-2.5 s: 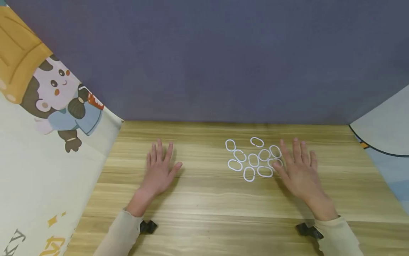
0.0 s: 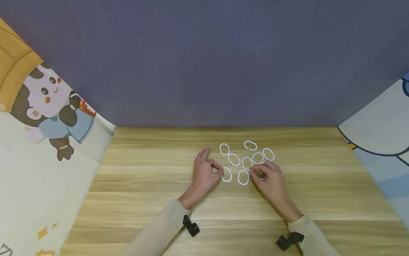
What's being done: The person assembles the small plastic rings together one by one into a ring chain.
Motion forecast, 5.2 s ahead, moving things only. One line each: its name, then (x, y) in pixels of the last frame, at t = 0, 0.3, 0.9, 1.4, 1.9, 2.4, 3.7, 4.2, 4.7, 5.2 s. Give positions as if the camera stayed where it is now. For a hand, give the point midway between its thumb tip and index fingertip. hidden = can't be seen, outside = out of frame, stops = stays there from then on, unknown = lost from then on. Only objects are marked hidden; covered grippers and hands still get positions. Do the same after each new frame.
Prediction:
white plastic oval ring: (226, 174) (226, 174) (225, 167) (221, 164) (223, 164) (226, 166) (227, 165) (229, 166) (237, 169) (239, 178)
white plastic oval ring: (243, 177) (243, 177) (246, 173) (243, 171) (249, 162) (246, 160) (239, 168) (241, 165) (242, 164) (239, 168)
left hand: (221, 171) (221, 171) (222, 164) (218, 161) (220, 159) (223, 161) (223, 162) (224, 164) (225, 164) (230, 168)
right hand: (253, 173) (250, 173) (245, 169) (248, 167) (256, 159) (253, 164) (247, 169) (249, 166) (251, 163) (248, 167)

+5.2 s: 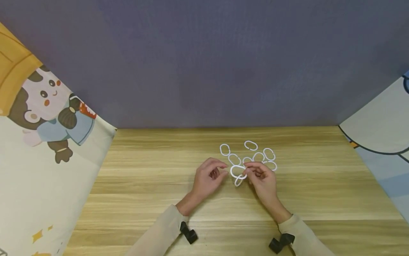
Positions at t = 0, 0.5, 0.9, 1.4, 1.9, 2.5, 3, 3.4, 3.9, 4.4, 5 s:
white plastic oval ring: (239, 181) (235, 189) (234, 185) (224, 173) (224, 167) (217, 167) stops
white plastic oval ring: (238, 171) (236, 179) (234, 177) (221, 167) (220, 159) (215, 162) (216, 159) (216, 160) (216, 160) (215, 163) (218, 164)
white plastic oval ring: (260, 173) (260, 173) (260, 173) (260, 173) (260, 173) (260, 173) (261, 169) (262, 172) (263, 169) (261, 167) (259, 157)
left hand: (230, 171) (229, 180) (227, 177) (218, 163) (215, 156) (210, 160) (211, 158) (210, 160) (211, 162) (211, 165) (212, 166)
right hand: (248, 170) (245, 176) (245, 175) (252, 166) (261, 156) (260, 176) (269, 174) (268, 180) (273, 172) (271, 169) (270, 158)

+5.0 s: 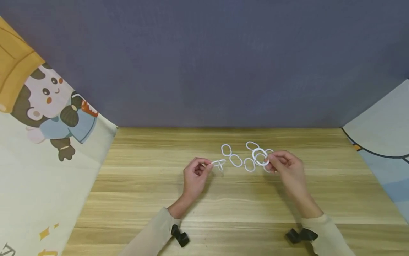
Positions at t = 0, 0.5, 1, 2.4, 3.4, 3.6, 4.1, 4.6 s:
white plastic oval ring: (220, 166) (221, 172) (220, 174) (224, 178) (219, 175) (227, 175) (230, 178) (226, 179)
white plastic oval ring: (219, 163) (219, 168) (220, 168) (221, 173) (223, 171) (230, 170) (231, 174) (227, 175)
white plastic oval ring: (260, 156) (246, 161) (235, 165) (232, 170) (231, 174) (231, 172) (231, 174) (229, 176)
left hand: (213, 165) (214, 170) (214, 171) (217, 174) (217, 172) (218, 171) (222, 172) (223, 175)
right hand: (271, 157) (256, 162) (245, 166) (241, 173) (241, 174) (241, 173) (241, 173) (239, 175)

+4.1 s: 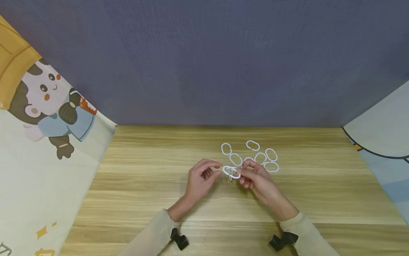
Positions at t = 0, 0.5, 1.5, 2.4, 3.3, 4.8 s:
white plastic oval ring: (231, 176) (227, 177) (206, 164) (202, 172) (201, 174) (206, 174)
white plastic oval ring: (232, 173) (228, 173) (205, 160) (199, 165) (199, 166) (203, 168)
white plastic oval ring: (232, 172) (230, 175) (209, 157) (204, 159) (205, 160) (207, 162)
white plastic oval ring: (226, 149) (226, 149) (226, 149) (226, 149) (226, 149) (236, 143)
left hand: (223, 170) (224, 173) (204, 156) (198, 160) (199, 160) (201, 162)
right hand: (242, 172) (240, 173) (243, 169) (231, 154) (226, 154) (244, 144)

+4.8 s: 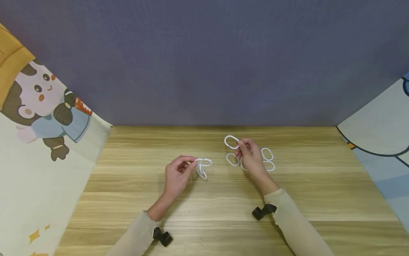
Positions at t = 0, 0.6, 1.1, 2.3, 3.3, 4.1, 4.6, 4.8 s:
white plastic oval ring: (200, 168) (204, 168) (205, 169) (211, 172) stops
white plastic oval ring: (204, 162) (206, 163) (207, 163) (210, 168) stops
white plastic oval ring: (232, 142) (232, 148) (228, 149) (217, 158) (218, 161) (221, 168) stops
left hand: (198, 162) (200, 164) (202, 167) (208, 173) (207, 173) (203, 168) stops
right hand: (241, 144) (243, 149) (238, 153) (225, 160) (225, 163) (229, 164) stops

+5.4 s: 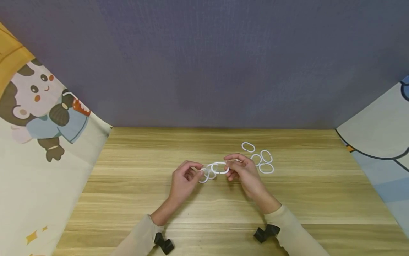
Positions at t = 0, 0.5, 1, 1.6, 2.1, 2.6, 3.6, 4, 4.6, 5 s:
white plastic oval ring: (203, 178) (206, 180) (211, 179) (207, 181) (204, 185) (202, 186) (205, 181) stops
white plastic oval ring: (210, 174) (210, 175) (208, 176) (203, 178) (200, 180) (200, 182) (203, 177) stops
white plastic oval ring: (212, 169) (211, 172) (211, 172) (207, 174) (206, 177) (204, 179) (207, 172) stops
white plastic oval ring: (220, 168) (216, 172) (214, 172) (210, 169) (207, 171) (205, 172) (208, 167) stops
white plastic oval ring: (230, 163) (230, 163) (230, 163) (230, 163) (230, 163) (230, 163) (232, 161) (232, 158) (233, 155) (234, 154)
right hand: (227, 163) (224, 167) (222, 167) (228, 164) (236, 160) (235, 165) (235, 168) (238, 163) (243, 156) (242, 153)

